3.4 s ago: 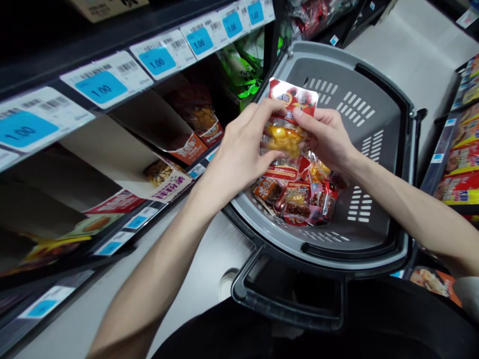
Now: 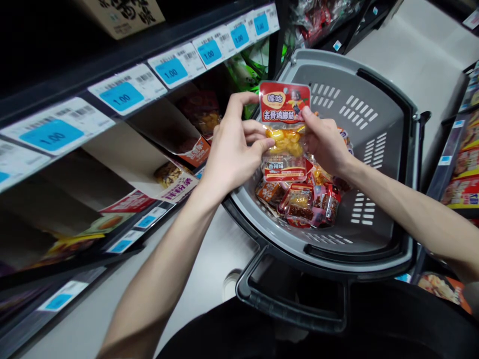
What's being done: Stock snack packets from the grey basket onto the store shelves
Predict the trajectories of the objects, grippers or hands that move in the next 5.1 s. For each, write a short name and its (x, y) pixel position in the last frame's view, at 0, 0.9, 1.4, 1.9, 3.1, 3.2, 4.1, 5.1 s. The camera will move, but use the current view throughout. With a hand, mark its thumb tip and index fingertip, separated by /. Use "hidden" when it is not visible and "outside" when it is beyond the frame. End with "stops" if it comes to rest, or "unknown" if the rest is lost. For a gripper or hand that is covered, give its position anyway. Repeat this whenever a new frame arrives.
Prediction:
red-topped clear snack packet with yellow contents: (284, 132) (290, 139) (186, 58) (201, 128) (205, 122) (206, 122) (211, 119) (211, 119)
left hand: (273, 142)/(266, 103) (280, 148)/(273, 95) (208, 85)/outside (186, 127)/(196, 123) (201, 113)/(196, 100) unknown

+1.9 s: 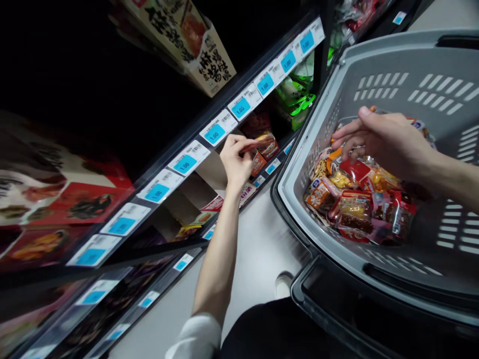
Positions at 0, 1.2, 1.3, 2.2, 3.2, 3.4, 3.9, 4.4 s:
red-topped clear snack packet with yellow contents: (258, 146) (260, 139) (261, 139) (267, 140) stops
red-topped clear snack packet with yellow contents: hidden hidden hidden hidden (344, 152) (340, 151) (335, 138) (347, 142)
left hand: (248, 147)/(255, 143) (257, 133)/(253, 123) unknown
right hand: (350, 107)/(336, 140) (361, 93)/(349, 118) (356, 100)/(347, 122) (357, 158)/(349, 160) (339, 150)/(344, 148) (338, 136)/(345, 136) (337, 142)/(344, 146) (340, 131)/(355, 140)

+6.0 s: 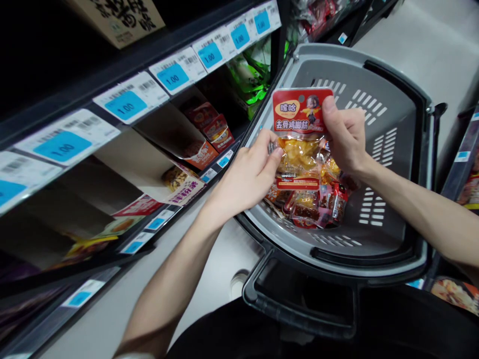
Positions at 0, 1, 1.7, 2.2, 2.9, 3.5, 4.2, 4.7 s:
red-topped clear snack packet with yellow contents: (300, 142) (299, 144) (298, 145) (292, 140) (287, 143) (284, 137) (299, 149) (262, 116)
left hand: (284, 149)/(284, 151) (283, 151)/(283, 150) (282, 151)/(284, 148) (286, 143)/(278, 139) (280, 141)/(275, 142) (277, 140)/(261, 145) (288, 162)/(292, 154) (259, 131)/(252, 127)

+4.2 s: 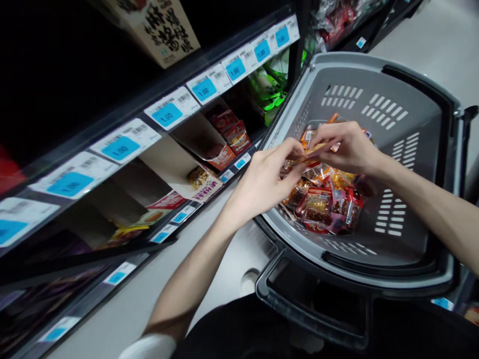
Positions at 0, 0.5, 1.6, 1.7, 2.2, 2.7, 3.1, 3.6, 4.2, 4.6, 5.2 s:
red-topped clear snack packet with yellow contents: (313, 153) hidden (230, 124) (232, 126) (236, 126) (234, 127) (233, 127) (232, 123) (236, 130) (233, 127) (233, 127)
red-topped clear snack packet with yellow contents: hidden hidden hidden hidden hidden hidden hidden hidden hidden (315, 191) (325, 142)
left hand: (302, 165)/(306, 157) (276, 136)/(270, 133) (228, 129)/(225, 124) (228, 128)/(227, 122) (234, 137)/(232, 131) unknown
right hand: (306, 157)/(306, 155) (298, 153)/(301, 156) (293, 173)/(294, 178) (294, 173)/(294, 178) (293, 175)/(293, 181) (294, 174)/(294, 179) (295, 174)/(294, 179) (297, 178)/(295, 182) (319, 198)/(311, 199) (318, 192)/(318, 194) (313, 139)/(318, 136)

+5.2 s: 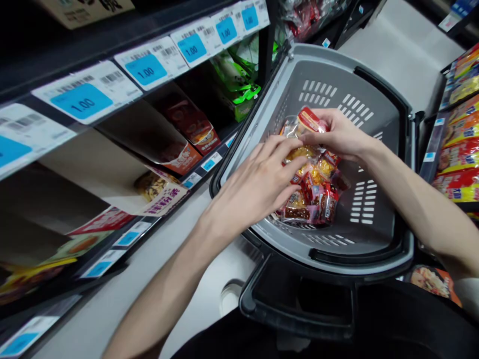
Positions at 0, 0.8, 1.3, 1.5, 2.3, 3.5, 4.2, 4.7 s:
red-topped clear snack packet with yellow contents: (305, 142) (286, 121) (285, 120) (284, 120) (286, 129) (289, 136) (292, 139) (293, 139)
left hand: (293, 183)/(312, 167) (283, 151)/(286, 112) (279, 142)/(286, 117) (270, 142)/(284, 113) (267, 148)/(283, 114) (279, 153)/(286, 115) (278, 154)/(287, 111) (280, 154)/(281, 116)
right hand: (293, 138)/(298, 135) (289, 145)/(293, 128) (293, 120)/(288, 130) (293, 121)/(287, 129) (288, 149)/(288, 130) (288, 162)/(288, 132) (284, 162)/(287, 140) (285, 162)/(295, 140)

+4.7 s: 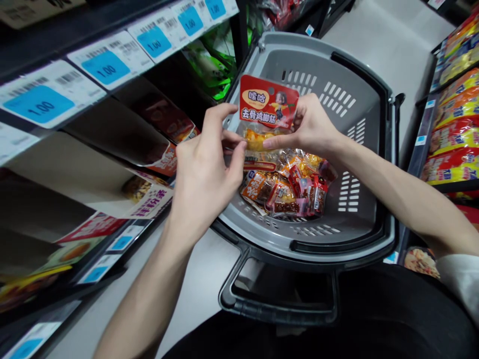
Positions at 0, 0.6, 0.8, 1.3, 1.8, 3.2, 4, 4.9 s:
red-topped clear snack packet with yellow contents: (264, 128) (259, 130) (260, 130) (260, 127) (260, 132) (251, 127) stops
left hand: (250, 144)/(247, 104) (249, 141)/(237, 123) (254, 144)/(248, 126) (257, 154)/(255, 122) (259, 150)/(260, 135) (250, 140)/(244, 141) (252, 142)/(246, 142) (254, 140)/(240, 130)
right hand: (259, 152)/(269, 130) (251, 140)/(265, 128) (250, 134)/(264, 126) (267, 88)/(273, 126) (269, 85)/(269, 125) (249, 124)/(270, 140) (250, 121)/(281, 141) (254, 111)/(280, 138)

